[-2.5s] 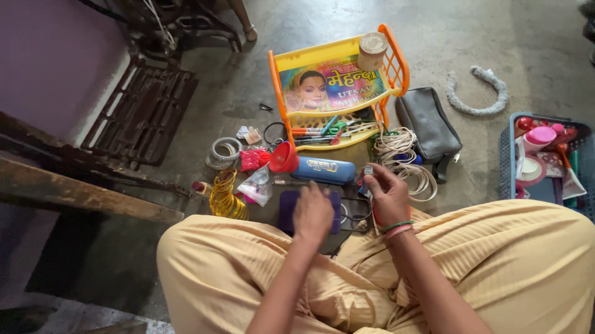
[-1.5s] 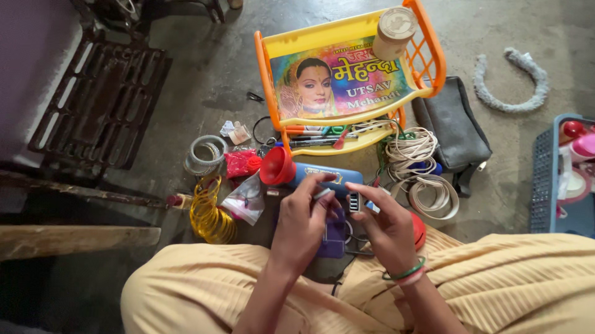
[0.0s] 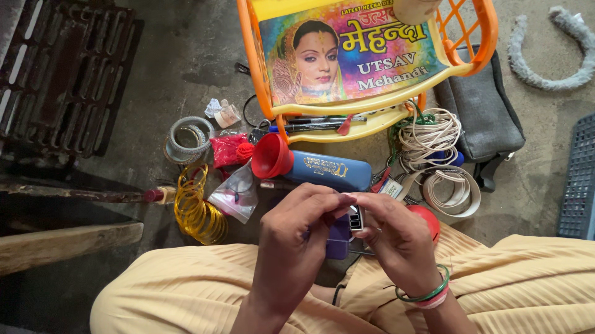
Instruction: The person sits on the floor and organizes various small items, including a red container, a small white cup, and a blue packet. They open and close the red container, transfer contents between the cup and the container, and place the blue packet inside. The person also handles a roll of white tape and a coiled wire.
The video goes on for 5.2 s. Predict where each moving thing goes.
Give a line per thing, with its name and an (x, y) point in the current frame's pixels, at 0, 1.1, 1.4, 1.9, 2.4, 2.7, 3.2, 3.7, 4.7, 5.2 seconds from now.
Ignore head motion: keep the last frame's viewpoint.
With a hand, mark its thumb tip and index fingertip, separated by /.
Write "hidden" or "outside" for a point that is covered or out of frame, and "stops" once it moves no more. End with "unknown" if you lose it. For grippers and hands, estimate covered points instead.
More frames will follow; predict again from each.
small blue packet: (356, 218) (359, 224) (363, 221) (370, 214) (372, 214) (372, 214) hidden hidden (355, 207) (355, 211)
left hand: (326, 216)/(344, 197) (347, 233)/(353, 206) (352, 237)/(358, 214) (357, 242)/(363, 220) (359, 241)/(364, 223) (362, 243)/(365, 220) (363, 237)/(369, 212) (371, 221)/(371, 187) (347, 201)/(342, 182) (352, 203)/(361, 203)
right hand: (366, 229)/(355, 198) (367, 233)/(355, 199) (365, 230)/(359, 198) (368, 223)/(374, 195) (372, 222)/(378, 194) (372, 221)/(376, 194) (372, 221)/(370, 197) (372, 214)/(375, 182) (354, 224)/(353, 189) (359, 231)/(362, 187)

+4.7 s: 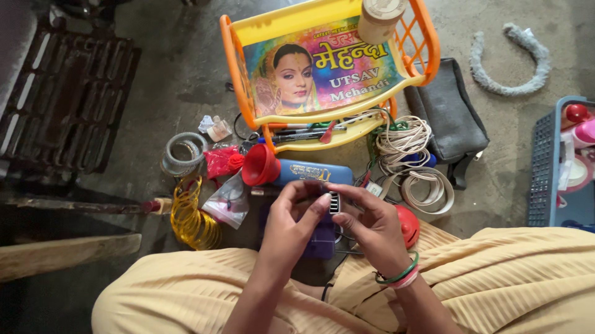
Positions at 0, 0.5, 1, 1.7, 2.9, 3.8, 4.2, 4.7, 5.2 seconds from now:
small blue packet: (335, 202) (336, 207) (346, 200) (354, 214) (356, 220) (346, 212) (349, 211) (346, 210) (330, 213)
left hand: (326, 197)/(322, 182) (332, 199)/(341, 200) (329, 196)/(337, 191) (353, 211)/(351, 202) (350, 217)/(356, 202) (348, 211)/(343, 193) (353, 214)/(348, 198) (350, 214)/(347, 198) (335, 210)/(337, 194)
right hand: (334, 218)/(332, 187) (339, 224)/(340, 185) (345, 217)/(346, 188) (369, 208)/(368, 188) (371, 207)/(363, 195) (368, 204)/(361, 195) (374, 199)/(365, 194) (369, 202)/(360, 195) (347, 219)/(346, 200)

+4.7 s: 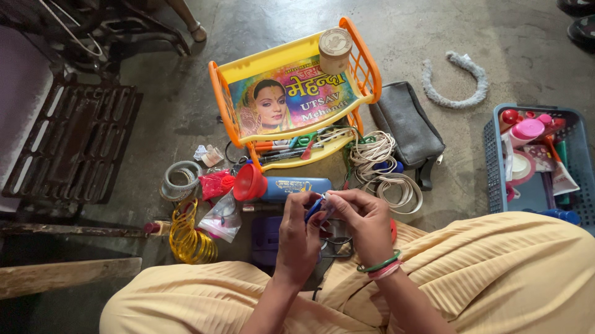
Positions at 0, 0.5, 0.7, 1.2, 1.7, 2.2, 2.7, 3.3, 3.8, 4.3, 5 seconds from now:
red cup-shaped container base: (249, 183) (249, 183) (249, 183) (249, 183) (242, 182) (296, 179) (308, 188) (306, 195) (331, 203) (332, 200) (297, 206)
small blue packet: (317, 208) (304, 211) (314, 208) (337, 199) (360, 182) (350, 198) (348, 197) (391, 192) (332, 200) (337, 201) (304, 207)
left hand: (321, 211)/(316, 196) (308, 209)/(308, 194) (307, 200)/(305, 195) (307, 205)/(303, 198) (259, 204)/(234, 184) (283, 206)/(287, 196) (302, 213)/(298, 199) (303, 221)/(295, 200) (320, 223)/(318, 209) (324, 224)/(310, 195) (268, 195)/(297, 191)
right hand: (336, 199)/(330, 195) (319, 215)/(317, 199) (314, 233)/(310, 194) (329, 214)/(344, 188) (350, 192)/(370, 172) (345, 211)/(357, 185) (345, 200)/(357, 187) (394, 201)/(398, 181) (334, 220)/(335, 180) (329, 227)/(339, 171) (335, 212)/(342, 188)

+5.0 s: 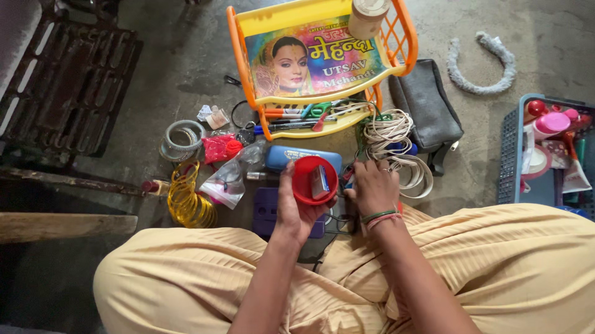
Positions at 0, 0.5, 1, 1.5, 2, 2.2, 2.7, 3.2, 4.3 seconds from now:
red cup-shaped container base: (314, 180) (317, 180) (327, 186) (297, 178) (266, 168) (260, 169) (286, 178) (309, 167) (308, 177)
small blue packet: (321, 182) (322, 182) (308, 181) (294, 180) (261, 170) (256, 170) (282, 179) (307, 167) (306, 178)
small blue packet: hidden (372, 160) (324, 187) (303, 177) (268, 167) (262, 167) (289, 176) (315, 165) (316, 179)
flat purple case: (287, 212) (287, 212) (287, 212) (287, 212) (295, 216) (306, 217) (321, 212) (328, 213) (328, 213)
left hand: (286, 165)/(314, 165) (289, 165)/(318, 164) (299, 168)/(329, 168) (267, 167)/(301, 167) (231, 169)/(266, 153) (226, 170)/(257, 156) (254, 172)/(282, 165) (280, 158)/(297, 152) (233, 102)/(237, 100)
right hand: (349, 191)/(358, 167) (391, 156)/(376, 155) (325, 193)/(323, 176) (368, 177)/(366, 172) (307, 232)/(314, 184) (307, 248)/(303, 197) (337, 238)/(325, 186) (310, 197)/(317, 143) (302, 196)/(316, 149)

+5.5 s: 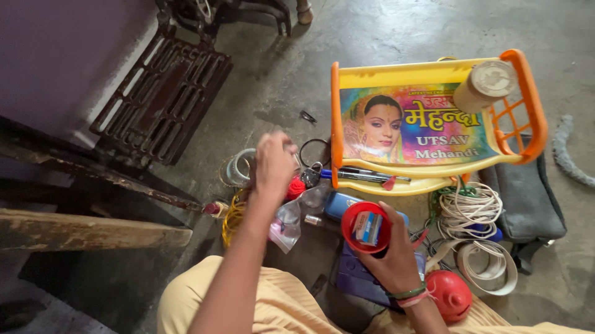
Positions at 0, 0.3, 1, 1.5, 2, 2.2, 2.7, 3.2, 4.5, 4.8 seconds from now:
red cup-shaped container base: (366, 227) (368, 235) (352, 228) (343, 219) (348, 229) (343, 227) (316, 203) (348, 220) (399, 248) (379, 258)
red domed container lid: (447, 295) (447, 295) (447, 295) (447, 295) (447, 295) (447, 295) (447, 295) (452, 291) (453, 276) (418, 290)
small blue packet: (364, 226) (367, 235) (347, 229) (337, 221) (341, 229) (338, 228) (313, 205) (344, 221) hidden hidden
small blue packet: (373, 228) (375, 236) (358, 228) (347, 218) (352, 228) (348, 226) (322, 201) (354, 219) hidden hidden
blue glasses case: (366, 212) (366, 212) (366, 212) (366, 212) (366, 212) (364, 220) (355, 217) (350, 215) stops
left hand: (290, 144)/(287, 142) (356, 221)/(353, 214) (325, 196)/(360, 210) (318, 199)/(336, 197) (327, 202)/(346, 207) (324, 202)/(342, 206) (289, 186)/(311, 182) (325, 199)/(345, 197) (387, 235)/(400, 228) (379, 228)/(391, 236)
right hand: (355, 249)/(383, 203) (358, 257)/(384, 211) (345, 272)/(390, 215) (314, 304)/(314, 295) (349, 254)/(349, 245) (380, 236)/(393, 217) (383, 236)/(384, 219) (453, 263)/(456, 247) (424, 296)/(442, 238) (394, 312)/(404, 248)

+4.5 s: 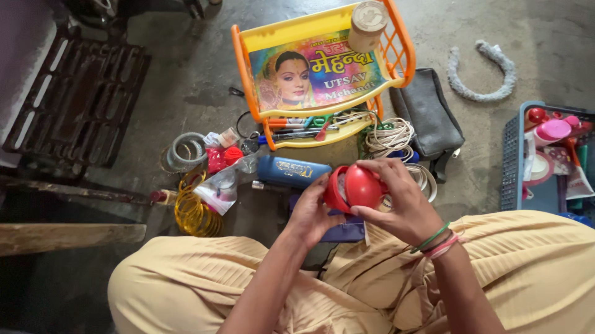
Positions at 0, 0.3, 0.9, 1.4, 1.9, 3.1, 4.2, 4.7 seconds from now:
red cup-shaped container base: (337, 189) (325, 203) (320, 207) (320, 210) (321, 208) (317, 207) stops
red domed container lid: (364, 186) (340, 205) (329, 211) (335, 211) (337, 209) (329, 210) stops
left hand: (325, 179)/(336, 173) (319, 177)/(332, 183) (316, 181)/(327, 192) (309, 185)/(319, 194) (312, 179)/(320, 192) (305, 182)/(312, 195) (315, 174)/(313, 190) (309, 171)/(319, 189)
right hand: (352, 213)/(358, 163) (331, 233)/(330, 178) (327, 237)/(325, 181) (323, 211)/(341, 190) (327, 212)/(341, 188) (315, 233)/(326, 178) (318, 237)/(333, 174) (320, 236)/(329, 178)

